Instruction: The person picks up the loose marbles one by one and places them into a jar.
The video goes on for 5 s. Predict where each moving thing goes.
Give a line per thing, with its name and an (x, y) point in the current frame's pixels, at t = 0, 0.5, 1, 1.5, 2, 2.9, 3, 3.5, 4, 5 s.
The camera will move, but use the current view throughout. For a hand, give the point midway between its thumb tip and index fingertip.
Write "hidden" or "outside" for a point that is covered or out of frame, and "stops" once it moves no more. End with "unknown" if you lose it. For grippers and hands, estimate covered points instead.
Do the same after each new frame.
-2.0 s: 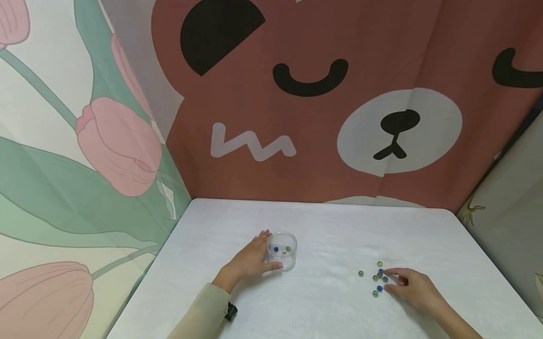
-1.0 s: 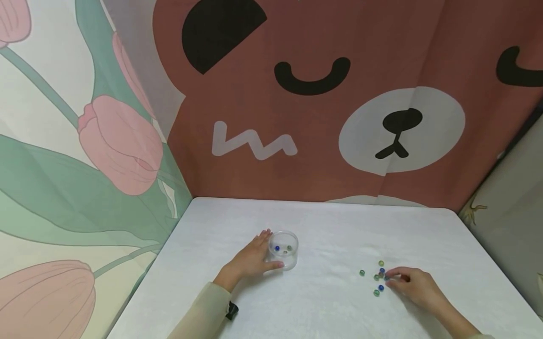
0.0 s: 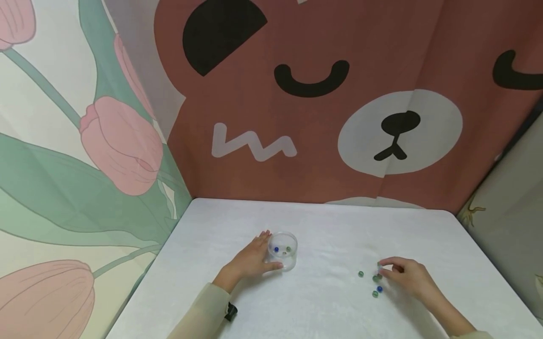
glass marble with blue and orange swirl: (380, 267) (371, 264) (359, 260) (345, 256) (332, 251) (318, 246) (315, 246) (307, 243) (299, 241) (288, 242)
right hand: (382, 269) (372, 266) (360, 263) (346, 257) (334, 253) (319, 248) (317, 248) (308, 245) (300, 243) (289, 243)

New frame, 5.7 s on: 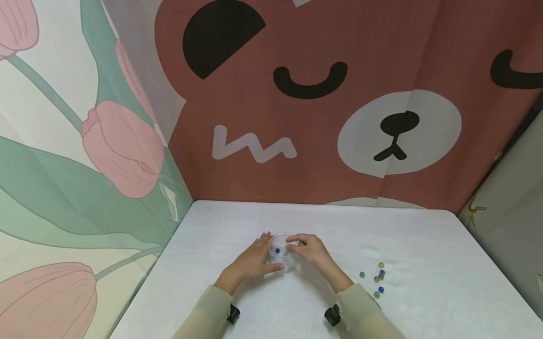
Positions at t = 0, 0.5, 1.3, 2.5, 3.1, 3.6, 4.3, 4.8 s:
right hand: (288, 245) (289, 244) (317, 242) (365, 249) (384, 258) (387, 264) stops

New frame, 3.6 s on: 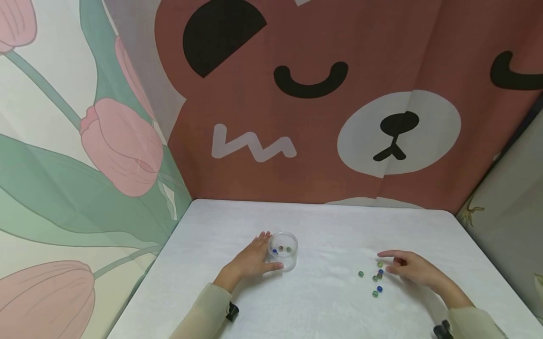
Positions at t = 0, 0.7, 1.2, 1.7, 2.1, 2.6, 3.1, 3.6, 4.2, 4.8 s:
yellow-green glass marble: (379, 264) (379, 264) (382, 266) (382, 264) (381, 261) (376, 255) (365, 250) (346, 245) (317, 245) (299, 239)
right hand: (385, 263) (383, 267) (385, 266) (385, 265) (384, 262) (377, 258) (365, 251) (347, 245) (318, 246) (300, 241)

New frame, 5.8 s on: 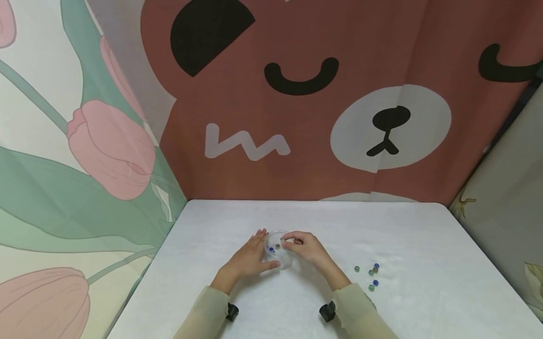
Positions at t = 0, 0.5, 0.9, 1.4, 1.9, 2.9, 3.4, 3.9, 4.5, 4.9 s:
right hand: (284, 242) (283, 243) (283, 240) (284, 240) (296, 240) (332, 242) (354, 246) (358, 257) (357, 268) (357, 272)

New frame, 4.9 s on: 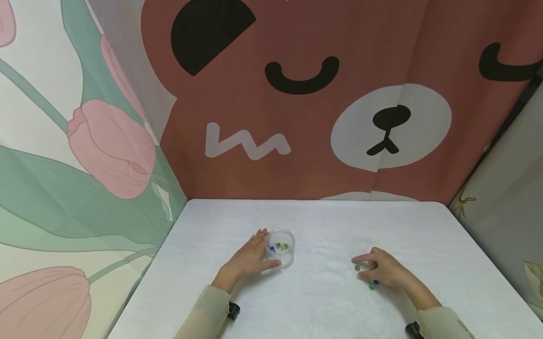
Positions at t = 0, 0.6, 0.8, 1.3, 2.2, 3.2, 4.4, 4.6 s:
green glass marble: (357, 267) (357, 267) (357, 267) (353, 263) (342, 255) (320, 246) (298, 238) (296, 237)
right hand: (357, 271) (358, 271) (358, 270) (355, 265) (343, 256) (321, 247) (299, 240) (297, 239)

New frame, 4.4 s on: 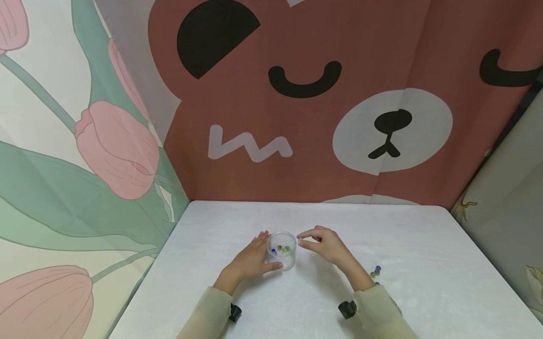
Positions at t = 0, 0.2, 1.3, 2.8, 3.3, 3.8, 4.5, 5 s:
green glass marble: (300, 240) (297, 239) (284, 242) hidden hidden hidden hidden hidden
right hand: (301, 242) (299, 241) (285, 243) (285, 242) (286, 241) (295, 240) (321, 243) (346, 244)

